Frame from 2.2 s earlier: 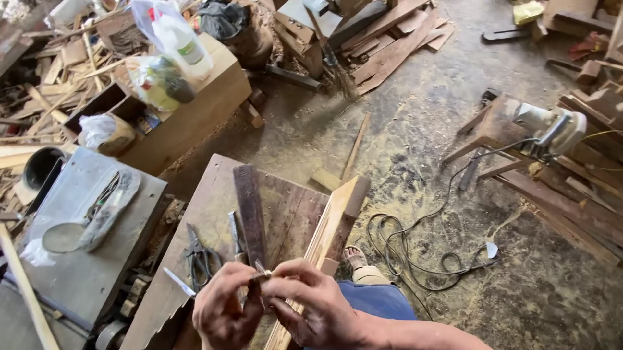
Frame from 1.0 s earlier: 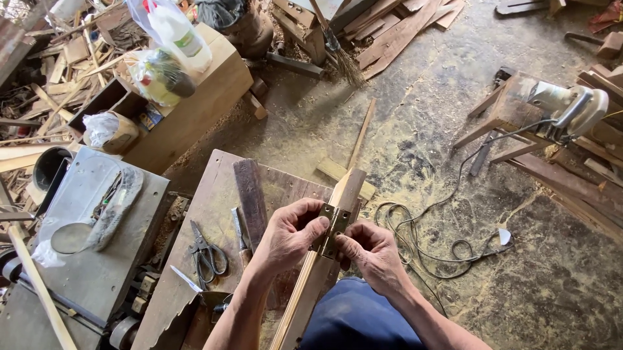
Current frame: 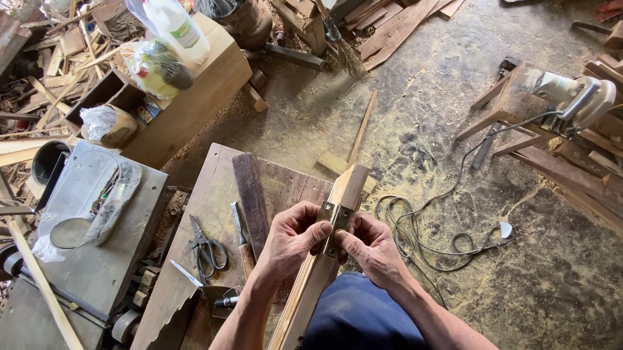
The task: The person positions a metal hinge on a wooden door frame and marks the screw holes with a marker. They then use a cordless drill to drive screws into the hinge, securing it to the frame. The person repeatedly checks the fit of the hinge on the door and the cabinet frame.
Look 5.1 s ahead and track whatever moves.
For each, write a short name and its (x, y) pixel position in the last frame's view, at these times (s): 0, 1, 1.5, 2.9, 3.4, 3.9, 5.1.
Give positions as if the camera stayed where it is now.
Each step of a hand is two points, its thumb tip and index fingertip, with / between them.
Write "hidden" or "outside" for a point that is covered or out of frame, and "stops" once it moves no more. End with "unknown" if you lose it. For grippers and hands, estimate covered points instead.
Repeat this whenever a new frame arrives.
carved wooden cabinet door: (317, 266) (319, 263) (316, 265) (330, 258) (330, 260) (328, 261) (313, 244)
left hand: (329, 225)/(328, 224) (326, 221)/(327, 220) (328, 223)/(330, 216) (330, 243)/(325, 243) (327, 243)/(323, 243) stops
right hand: (339, 233)/(349, 244) (337, 235)/(348, 244) (336, 234)/(343, 241) (336, 240)/(351, 240) (336, 238)/(351, 239) (334, 236)/(349, 233) (331, 233)/(362, 178)

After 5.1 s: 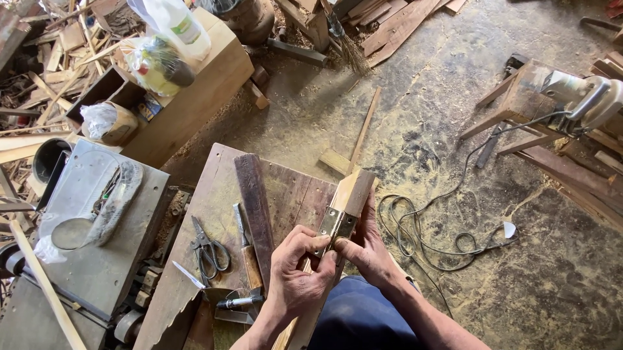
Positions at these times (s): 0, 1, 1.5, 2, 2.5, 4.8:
carved wooden cabinet door: (325, 264) (326, 265) (327, 268) (300, 290) (305, 273) outside
black and white marker: (239, 301) (239, 301) (239, 301) (239, 301) (239, 301) (228, 313)
left hand: (331, 251)/(327, 250) (329, 252)/(326, 247) (331, 253)/(329, 237) outside/(273, 311) (329, 288)/(318, 258) (229, 323)/(235, 320)
right hand: (338, 241)/(370, 184) (337, 241)/(369, 184) (339, 242)/(370, 183) (332, 242)/(357, 179) (331, 239)/(361, 180) (356, 222)/(344, 224)

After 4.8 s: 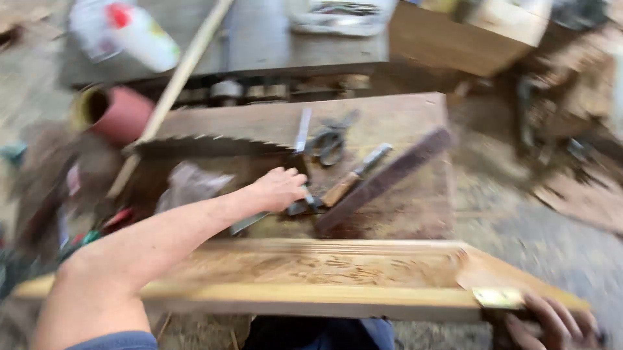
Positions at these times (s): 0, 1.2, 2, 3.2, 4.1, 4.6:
brass metal hinge: (499, 301) (505, 306) (520, 318) (526, 309) (536, 306) (547, 315)
carved wooden cabinet door: (302, 280) (376, 294) (457, 310) (492, 299) (514, 293) (533, 298)
black and white marker: (309, 197) hidden outside outside outside outside
left hand: (290, 196)/(293, 199) outside outside outside/(589, 344) outside/(607, 345) outside/(613, 349)
right hand: (508, 318)/(500, 306) (511, 327)/(501, 322) (530, 337)/(518, 324) (524, 323)/(520, 317) (530, 327)/(522, 331) (540, 344)/(521, 325)

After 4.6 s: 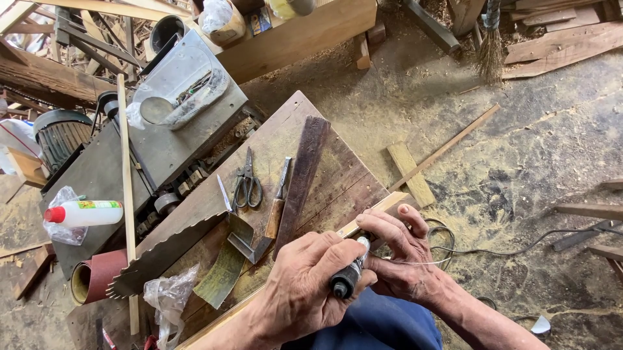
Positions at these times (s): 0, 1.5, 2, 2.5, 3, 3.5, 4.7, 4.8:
brass metal hinge: (370, 238) (193, 272) outside outside outside outside outside outside
carved wooden cabinet door: (350, 231) (273, 298) (256, 306) (224, 330) (198, 349) outside outside outside
black and white marker: (349, 271) (159, 283) outside outside outside outside outside outside
left hand: (374, 278)/(363, 249) (184, 291)/(193, 278) outside outside outside outside stops
right hand: (363, 270)/(360, 259) (354, 267)/(384, 257) (360, 269)/(377, 241) unknown

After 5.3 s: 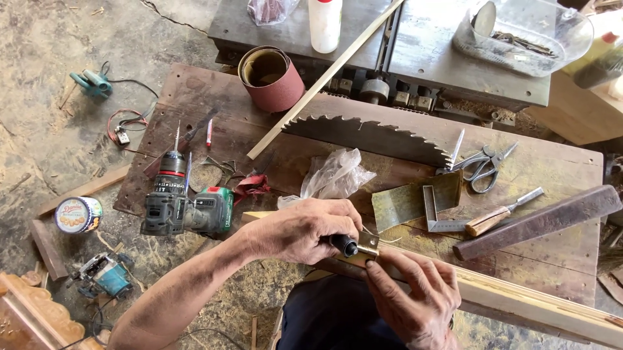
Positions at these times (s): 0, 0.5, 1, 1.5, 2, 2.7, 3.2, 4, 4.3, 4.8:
brass metal hinge: (365, 247) (366, 245) (368, 243) (366, 243) (347, 248) stops
carved wooden cabinet door: (472, 290) (476, 284) (475, 282) (452, 289) (388, 276) (383, 274) (381, 274) (378, 273) (372, 271) (371, 267)
black and white marker: (345, 244) (342, 244) (343, 243) (343, 242) (307, 319) (323, 289) (322, 287) (322, 286) (316, 292) (292, 333)
left hand: (339, 250)/(351, 244) (339, 252)/(353, 243) (345, 255)/(353, 244) (346, 248)/(347, 242) (316, 284)/(311, 279) (347, 266)/(331, 261) (345, 264)/(332, 261) (344, 262)/(330, 261) (334, 270)/(328, 267) (317, 324)/(296, 310)
right hand: (366, 268)/(368, 265) (376, 263)/(368, 264) (373, 266)/(371, 261) (372, 255)/(364, 234) (362, 266)/(339, 242) (371, 256)/(345, 236) (366, 256)/(342, 241) (367, 258)/(344, 239) (366, 258)/(350, 242) (368, 261)/(349, 242)

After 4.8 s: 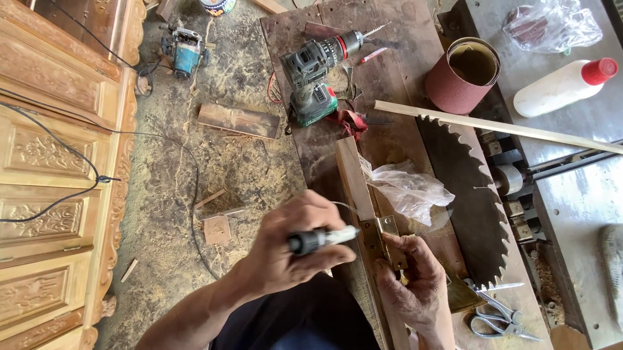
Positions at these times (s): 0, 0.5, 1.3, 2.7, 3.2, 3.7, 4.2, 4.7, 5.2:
brass metal hinge: (382, 242) (390, 244) (395, 248) (385, 243) (383, 236) stops
black and white marker: (321, 239) (356, 242) (364, 240) (341, 231) (341, 231) (340, 230) (340, 230) (322, 235) (322, 245)
left hand: (345, 257)/(338, 232) (384, 258)/(376, 230) (393, 258)/(379, 229) (369, 240)/(357, 237) (368, 239)/(359, 237) (368, 239)/(358, 235) (368, 239)/(358, 235) (356, 248)/(344, 237) (350, 256)/(342, 242)
right hand: (379, 265)/(384, 240) (379, 264)/(385, 244) (378, 263)/(385, 246) (381, 263)/(385, 242) (380, 253)/(393, 259) (376, 249)/(400, 258) (376, 248)/(397, 257) stops

